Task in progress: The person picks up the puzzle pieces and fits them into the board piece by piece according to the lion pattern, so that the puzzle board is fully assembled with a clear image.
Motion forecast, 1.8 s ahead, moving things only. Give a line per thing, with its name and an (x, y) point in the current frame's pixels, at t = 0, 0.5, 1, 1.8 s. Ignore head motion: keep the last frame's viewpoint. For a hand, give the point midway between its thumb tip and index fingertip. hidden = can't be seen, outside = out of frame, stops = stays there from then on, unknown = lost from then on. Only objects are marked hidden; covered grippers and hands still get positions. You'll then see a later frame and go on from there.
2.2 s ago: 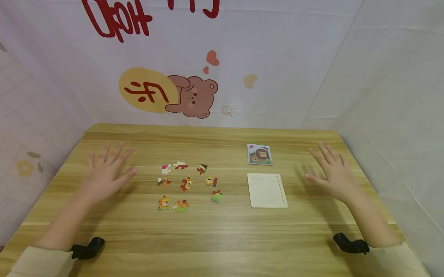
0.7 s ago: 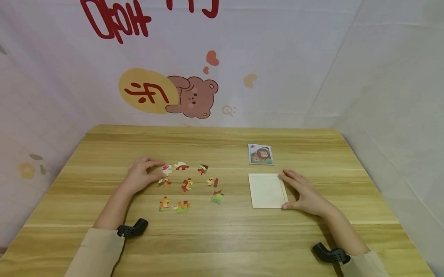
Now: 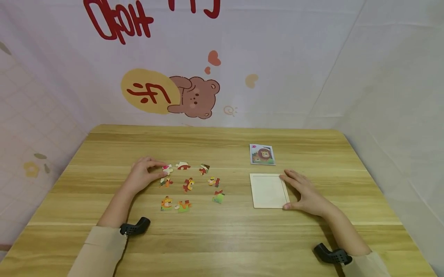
white puzzle piece with pink spot: (168, 169) (171, 166) (198, 173) (238, 187)
left hand: (165, 170) (169, 169) (197, 176) (238, 190)

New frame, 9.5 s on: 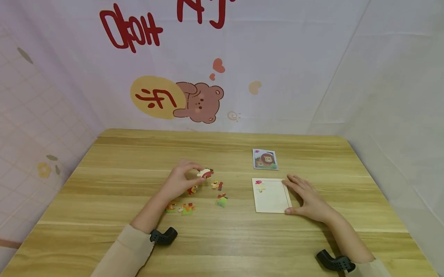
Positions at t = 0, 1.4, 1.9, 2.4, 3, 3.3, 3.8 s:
white puzzle piece with red mane arc: (205, 173) (264, 187) (272, 185) stops
left hand: (204, 177) (263, 189) (271, 186) stops

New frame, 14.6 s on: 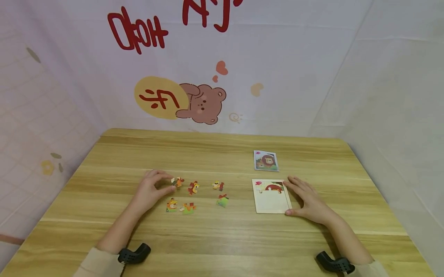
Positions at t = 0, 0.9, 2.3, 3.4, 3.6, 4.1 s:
dark green and orange puzzle piece: (178, 182) (220, 192) (263, 195) stops
left hand: (173, 185) (217, 196) (262, 197) stops

